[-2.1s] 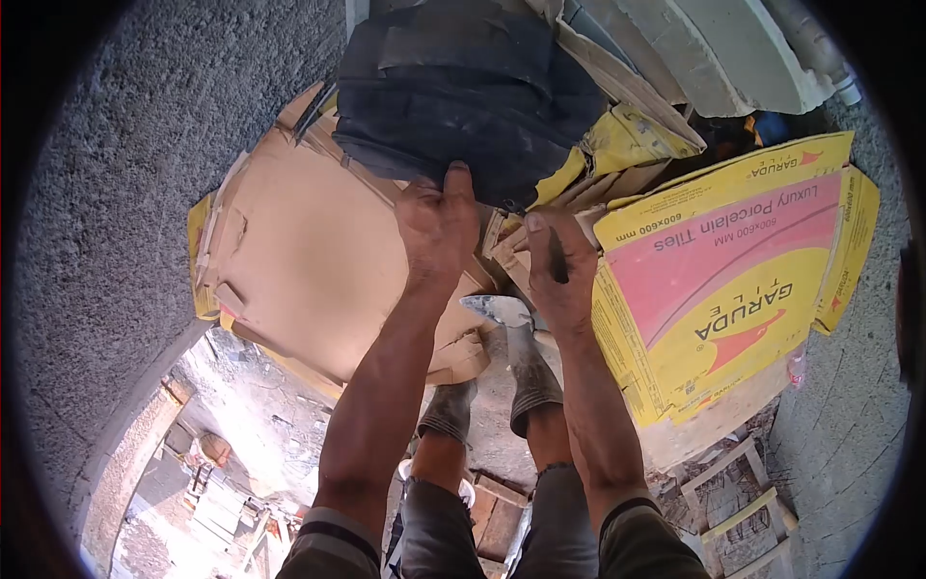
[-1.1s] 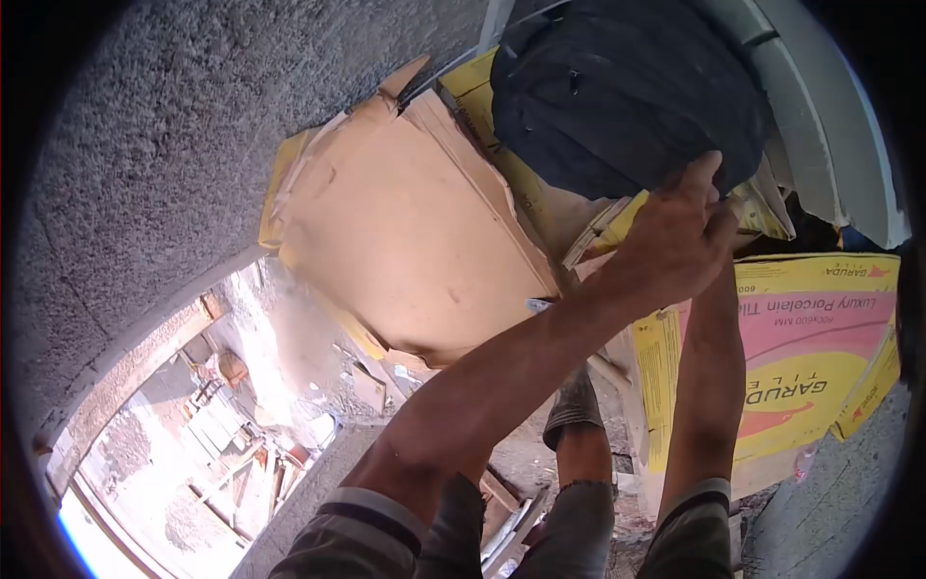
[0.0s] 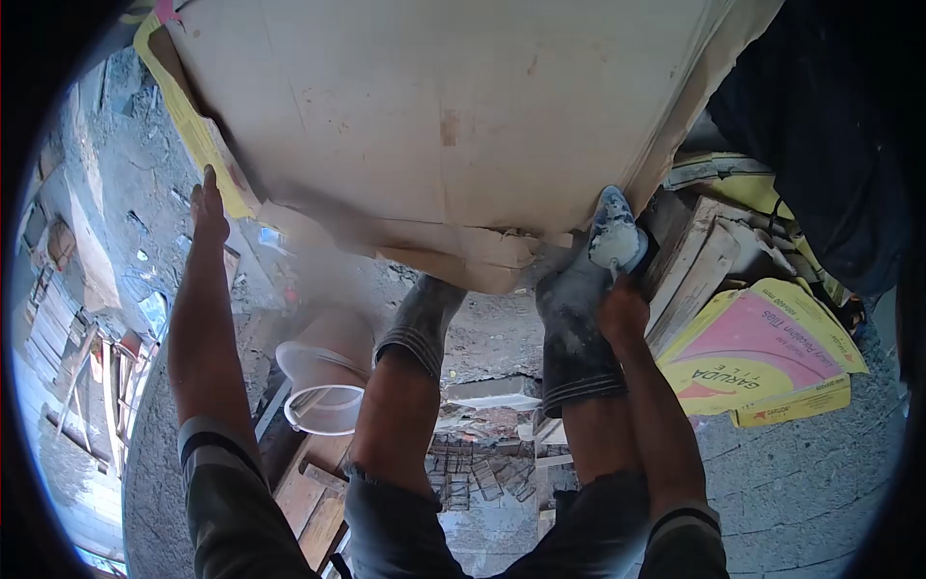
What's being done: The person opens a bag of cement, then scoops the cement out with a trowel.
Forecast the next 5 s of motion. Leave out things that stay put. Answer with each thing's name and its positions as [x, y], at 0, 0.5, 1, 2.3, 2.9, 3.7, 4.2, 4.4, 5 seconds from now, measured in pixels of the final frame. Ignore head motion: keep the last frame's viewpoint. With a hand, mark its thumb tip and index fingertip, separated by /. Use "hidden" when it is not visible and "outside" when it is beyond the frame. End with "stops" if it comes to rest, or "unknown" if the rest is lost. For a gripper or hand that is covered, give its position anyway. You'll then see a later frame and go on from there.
flattened brown cardboard tile box: [441, 109] [441, 109] outside [827, 183] [814, 151] [765, 136] [848, 185] stops
metal trowel with pale handle: [615, 243] [618, 242] [676, 354] [656, 418] [683, 411] [666, 408] [643, 449] [624, 473] outside
left hand: [212, 197]/[206, 169] [229, 205]/[239, 188] [339, 537]/[323, 486] unknown
right hand: [611, 291]/[617, 283] [607, 301]/[613, 292] [635, 433]/[649, 412] [629, 472]/[628, 463] [649, 463]/[649, 452] [639, 458]/[639, 457] [612, 489]/[616, 486] [616, 494]/[630, 489] outside

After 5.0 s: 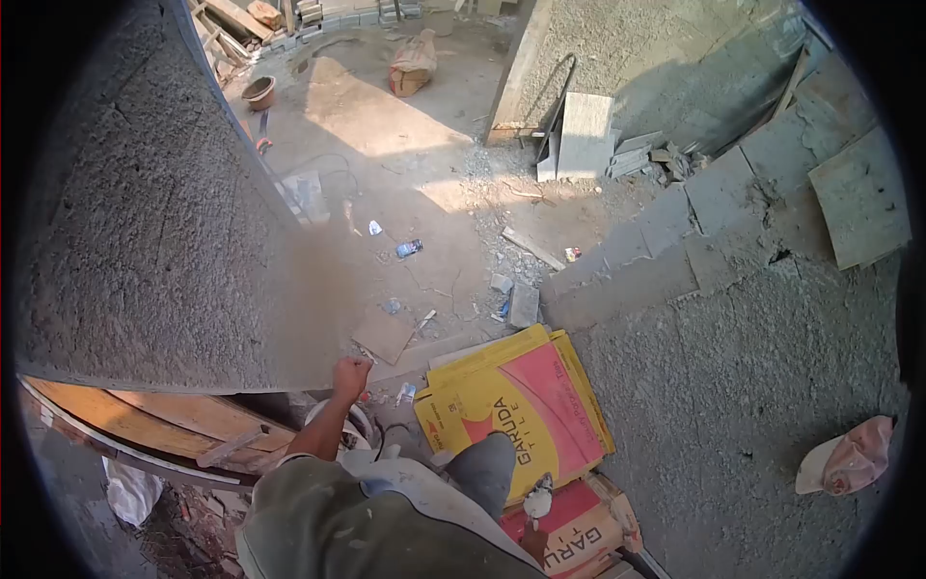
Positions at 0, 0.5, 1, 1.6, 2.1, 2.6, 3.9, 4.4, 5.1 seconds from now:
metal trowel with pale handle: [538, 501] [542, 298] [528, 142] [504, 94] [489, 66] [485, 43] [422, 28] [420, 46] [418, 51]
left hand: [373, 367]/[367, 368] [502, 30]/outside outside outside [421, 50]/[414, 56] [395, 71]/[395, 79] [458, 30]/[460, 41] stops
right hand: [519, 519]/[524, 527] [537, 352]/[548, 361] [530, 160]/[541, 172] [499, 124]/[513, 133] [489, 71]/[494, 78] [491, 42]/[500, 47] [431, 23]/[431, 25] [429, 41]/[426, 43] [426, 46]/[424, 49]

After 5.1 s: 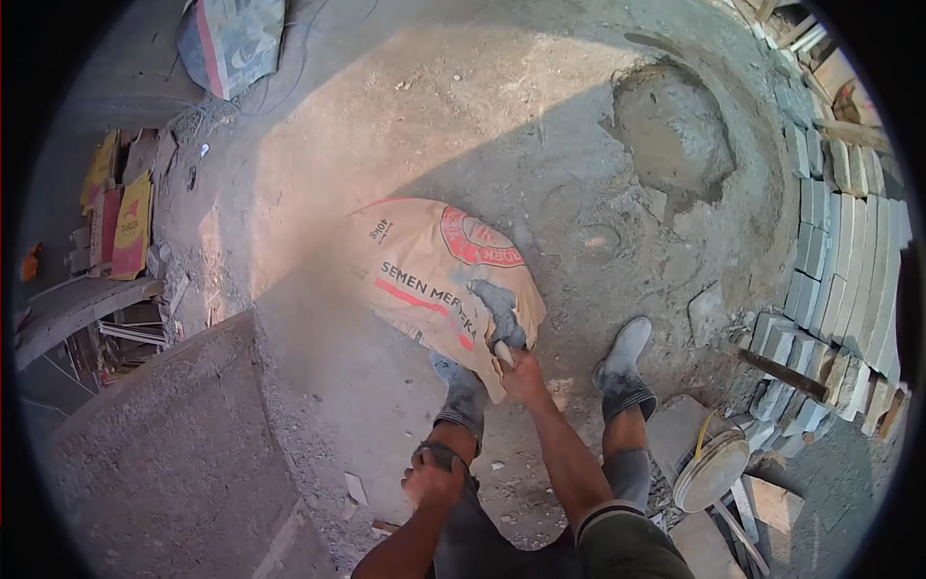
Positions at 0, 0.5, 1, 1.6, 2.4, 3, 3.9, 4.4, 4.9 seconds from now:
metal trowel with pale handle: [499, 326] [502, 336] [505, 347] [682, 284] [768, 240] [543, 346] [516, 321] [514, 321] [525, 351]
right hand: [497, 356]/[502, 347] [513, 381]/[521, 368] [529, 401]/[536, 387] [689, 339]/[682, 340] [765, 303]/[760, 305] [541, 405]/[558, 390] [512, 351]/[524, 340] [519, 363]/[523, 348] [554, 412]/[558, 390]

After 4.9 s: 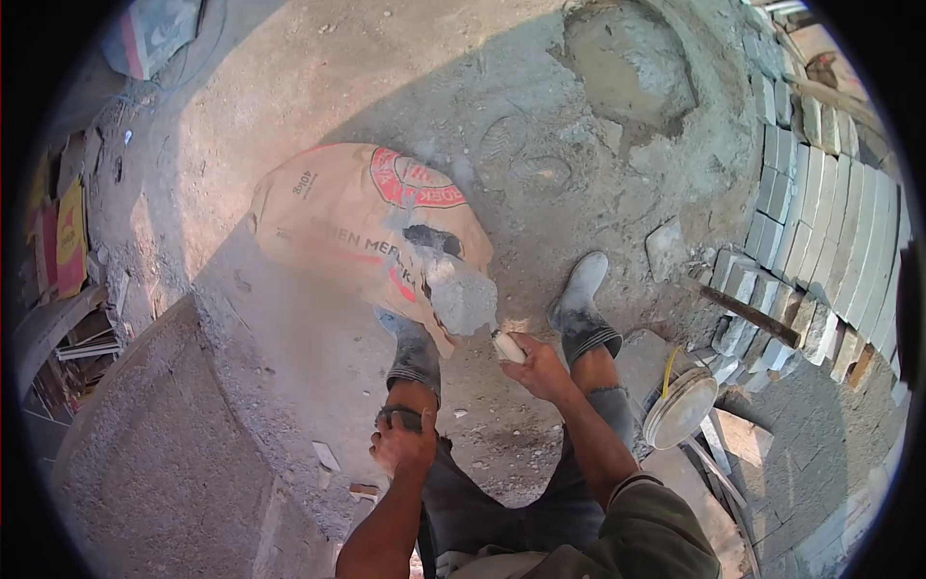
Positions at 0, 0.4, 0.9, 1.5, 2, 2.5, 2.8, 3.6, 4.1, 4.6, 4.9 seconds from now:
metal trowel with pale handle: [464, 300] [615, 247] [797, 157] [464, 282] [457, 263] [453, 273] [450, 277] [589, 85] [561, 138] [453, 263] [464, 258]
left hand: [427, 414]/[394, 416] [447, 396]/[408, 401] [462, 392]/[421, 395] [430, 408]/[394, 412] [406, 414]/[377, 414] [420, 416]/[387, 418] [429, 414]/[396, 418] [446, 403]/[407, 412] [440, 404]/[403, 413] [422, 417]/[389, 420] [404, 423]/[376, 424]
right hand: [504, 364]/[506, 339] [628, 315]/[622, 308] [776, 190]/[781, 193] [476, 348]/[488, 319] [460, 304]/[472, 285] [457, 308]/[462, 290] [483, 331]/[483, 309] [612, 134]/[617, 126] [598, 225]/[599, 207] [463, 317]/[472, 288] [474, 294]/[480, 270]

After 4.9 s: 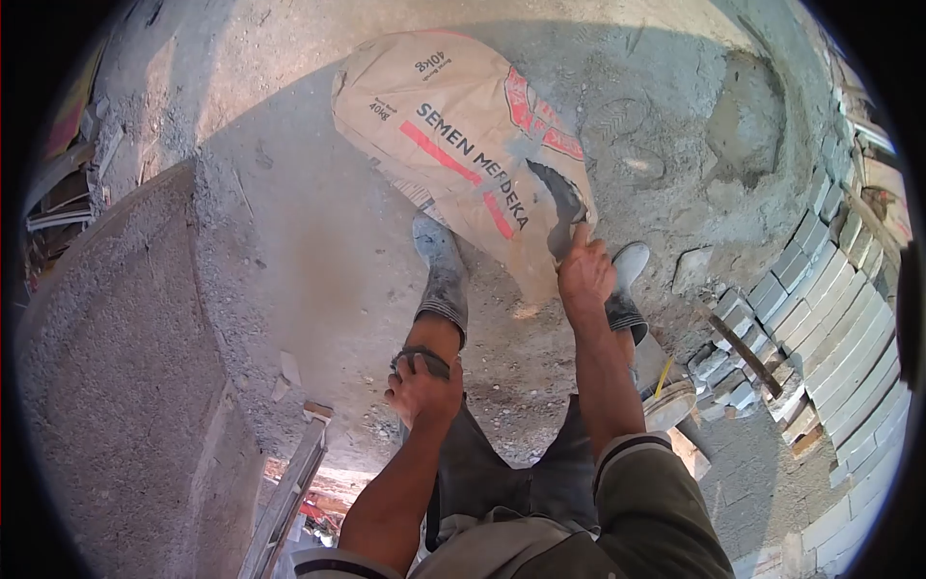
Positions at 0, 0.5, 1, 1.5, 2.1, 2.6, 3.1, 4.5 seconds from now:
metal trowel with pale handle: [572, 214] [562, 201] [554, 220] [590, 255] [822, 228] [728, 246] [559, 236] [535, 238]
left hand: [455, 364]/[413, 358] [461, 365]/[418, 356] [478, 365]/[433, 360] [486, 359]/[441, 356] [522, 350]/[479, 349] [509, 356]/[465, 354] [479, 364]/[435, 360] [471, 363]/[429, 357]
right hand: [570, 252]/[584, 232] [548, 230]/[553, 216] [555, 253]/[555, 236] [616, 325]/[610, 298] [810, 256]/[808, 257] [717, 315]/[719, 301] [554, 286]/[572, 273] [526, 253]/[521, 252]

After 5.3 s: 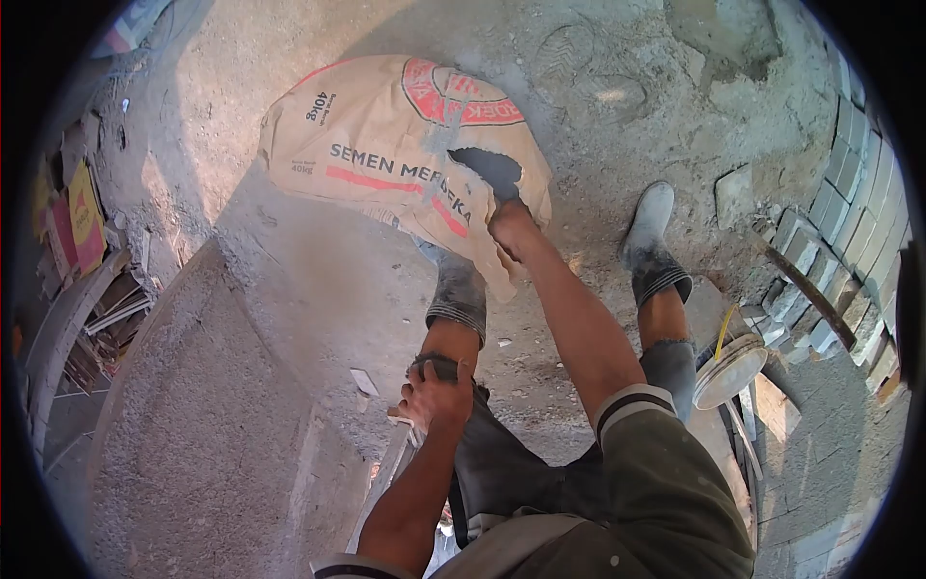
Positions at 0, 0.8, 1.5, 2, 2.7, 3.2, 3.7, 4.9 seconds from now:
metal trowel with pale handle: [505, 191] [509, 184] [505, 198] [566, 219] hidden [547, 241] [528, 214] [509, 173]
right hand: [488, 218]/[492, 213] [491, 207]/[500, 202] [512, 261]/[523, 238] [589, 317]/[592, 302] [868, 186]/[871, 196] [581, 321]/[598, 298] [532, 250]/[549, 234] [487, 210]/[489, 193]

